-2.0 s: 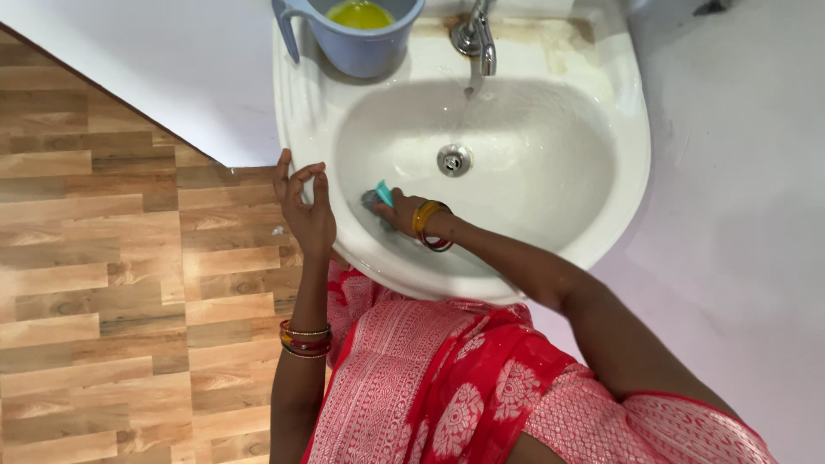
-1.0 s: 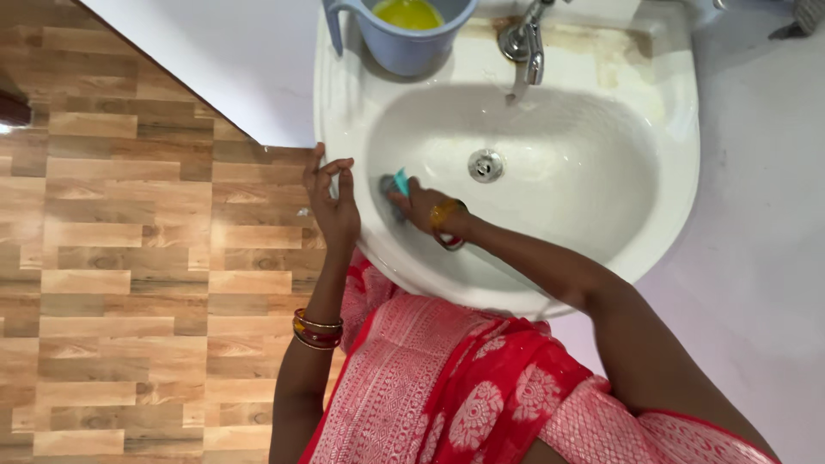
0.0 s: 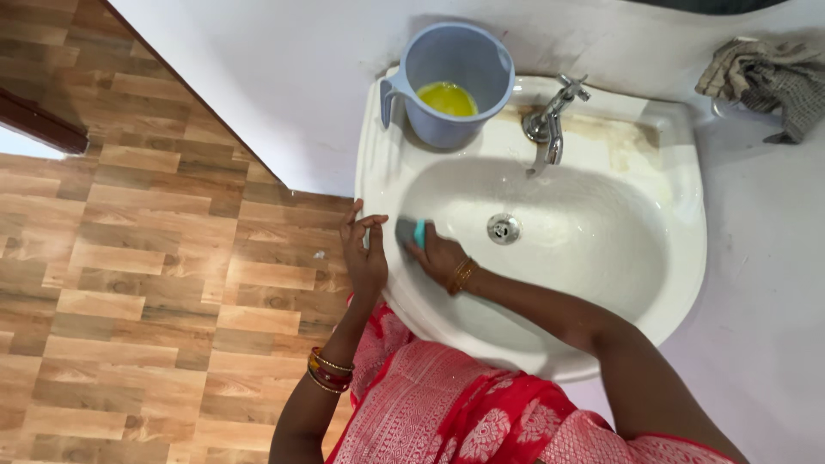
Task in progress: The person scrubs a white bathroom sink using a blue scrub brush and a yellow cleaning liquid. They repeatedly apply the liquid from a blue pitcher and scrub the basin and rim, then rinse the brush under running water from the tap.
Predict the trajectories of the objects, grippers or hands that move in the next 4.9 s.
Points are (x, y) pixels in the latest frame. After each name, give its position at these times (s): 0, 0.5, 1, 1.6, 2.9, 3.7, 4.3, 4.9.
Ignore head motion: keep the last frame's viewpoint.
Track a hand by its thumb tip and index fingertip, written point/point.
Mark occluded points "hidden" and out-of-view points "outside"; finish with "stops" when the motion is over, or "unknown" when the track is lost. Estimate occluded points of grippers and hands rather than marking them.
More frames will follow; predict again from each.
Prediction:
turquoise scrub brush: (451, 260) (455, 237) (489, 250) (512, 258) (534, 256) (537, 261) (536, 253) (529, 246)
blue plastic pitcher: (452, 85) (452, 85) (452, 85) (452, 85) (480, 127) (647, 127) (627, 121) (627, 121)
left hand: (377, 226)/(383, 220) (377, 229)/(383, 224) (378, 229)/(385, 226) (405, 229)/(400, 205) (441, 119)/(414, 76) (634, 127)/(573, 90) (600, 183)/(564, 151) (500, 262)/(496, 253)
right hand: (409, 235)/(430, 215) (418, 223)/(432, 203) (447, 252)/(449, 234) (482, 246)/(474, 220) (518, 266)/(505, 247) (519, 267)/(522, 264) (525, 262)/(518, 250) (523, 256)/(511, 246)

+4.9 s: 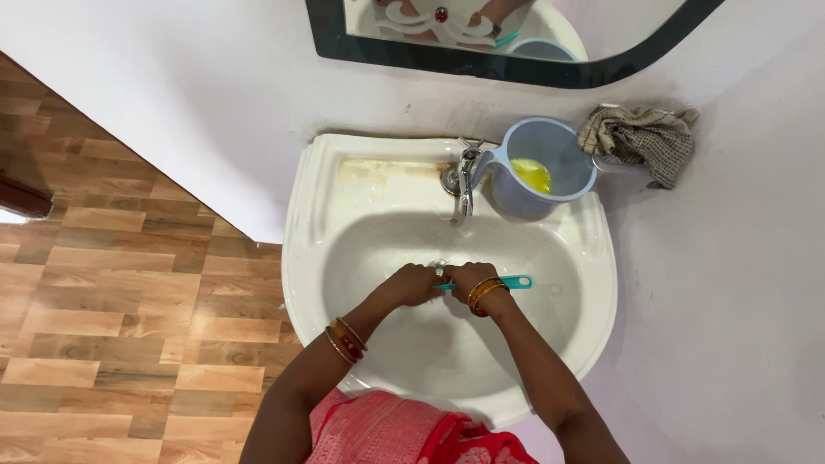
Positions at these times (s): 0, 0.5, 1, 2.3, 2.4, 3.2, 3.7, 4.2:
turquoise scrub brush: (467, 282) (449, 253) (374, 180) (356, 182) (350, 230) (352, 206) (364, 201) (428, 199)
left hand: (440, 297)/(437, 289) (412, 246)/(414, 238) (333, 196)/(330, 169) (304, 184)/(305, 166) (305, 180)/(306, 163) (328, 172)/(316, 150) stops
right hand: (460, 292)/(450, 282) (482, 280)/(486, 258) (380, 177)/(383, 192) (355, 194)/(349, 204) (350, 223)/(344, 227) (358, 196)/(354, 210) (359, 207)/(357, 207) (403, 194)/(405, 205)

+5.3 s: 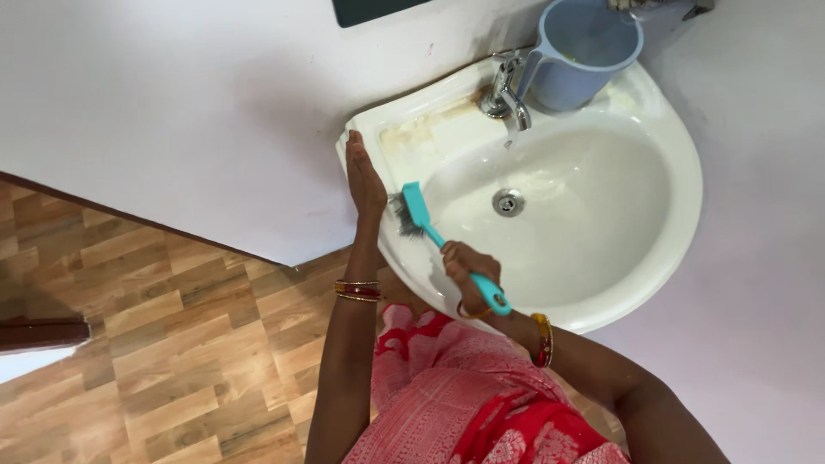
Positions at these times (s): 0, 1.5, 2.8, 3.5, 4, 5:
turquoise scrub brush: (446, 247) (501, 166) (479, 231) (468, 154) (477, 184) (507, 96)
left hand: (360, 146)/(357, 129) (416, 228)/(374, 204) (366, 232)/(339, 223) (371, 231)/(340, 224) (409, 208)/(366, 203) (412, 223)/(374, 200)
right hand: (447, 249)/(445, 256) (491, 191)/(504, 195) (497, 237)/(494, 238) (481, 184)/(476, 181) (486, 207)/(485, 204) (499, 110)/(498, 107)

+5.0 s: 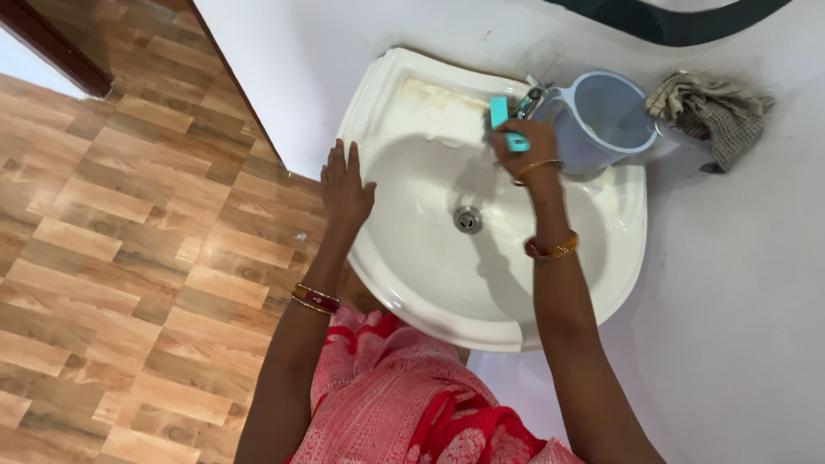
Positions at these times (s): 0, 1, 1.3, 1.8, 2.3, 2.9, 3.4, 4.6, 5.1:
turquoise scrub brush: (508, 126) (494, 120) (460, 110) (458, 116) (475, 158) (451, 187) (474, 200) (514, 188) (491, 203)
right hand: (494, 134)/(496, 132) (468, 129)/(472, 122) (451, 130)/(452, 123) (446, 128)/(447, 119) (459, 195)/(454, 172) (462, 243)/(453, 217) (482, 206)/(471, 189) (528, 211)/(514, 188) (501, 209)/(484, 191)

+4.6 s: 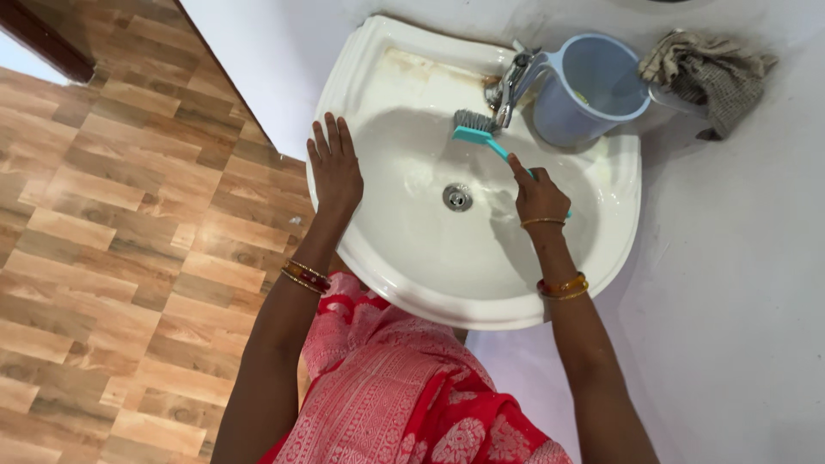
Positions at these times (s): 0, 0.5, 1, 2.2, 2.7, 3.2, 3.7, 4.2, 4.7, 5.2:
turquoise scrub brush: (509, 160) (486, 177) (455, 153) (448, 192) (444, 209) (468, 192) (443, 261) (465, 273) (473, 287) (487, 281)
left hand: (348, 161)/(338, 119) (346, 161)/(341, 117) (374, 153)/(344, 122) (360, 148)/(346, 125) (363, 147)/(354, 114) (363, 149)/(353, 112) (362, 149)/(353, 115) (358, 148)/(351, 113) (365, 151)/(359, 112) (373, 146)/(369, 110)
right hand: (524, 184)/(508, 161) (496, 183)/(479, 164) (471, 170)/(455, 149) (431, 184)/(428, 152) (407, 206)/(433, 175) (427, 181)/(433, 152) (398, 255)/(397, 223) (427, 268)/(423, 247) (430, 279)/(432, 251) (435, 264)/(442, 257)

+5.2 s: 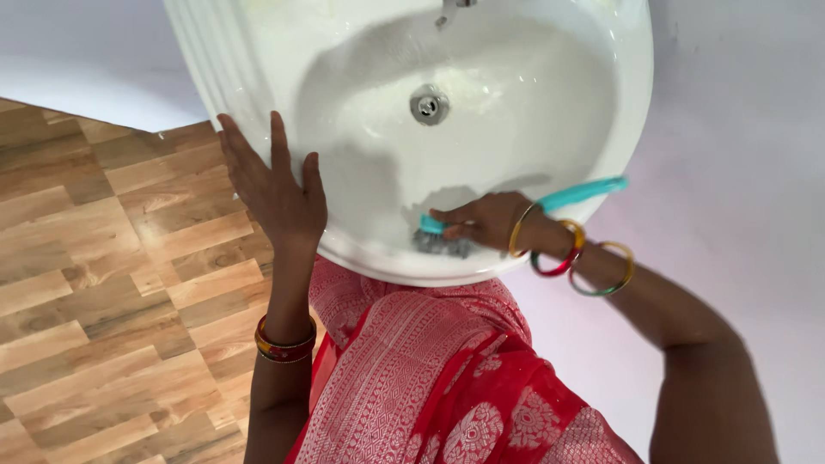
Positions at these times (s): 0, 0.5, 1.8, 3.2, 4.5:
turquoise scrub brush: (521, 213) (547, 184) (413, 191) (373, 152) (420, 126)
left hand: (311, 153)/(275, 115) (313, 149)/(267, 107) (276, 130)/(219, 95) (287, 136)/(231, 102) (308, 142)/(235, 103)
right hand: (459, 229)/(455, 211) (484, 210)/(484, 197) (390, 216)/(379, 201) (394, 84)/(404, 85) (455, 68)/(442, 81)

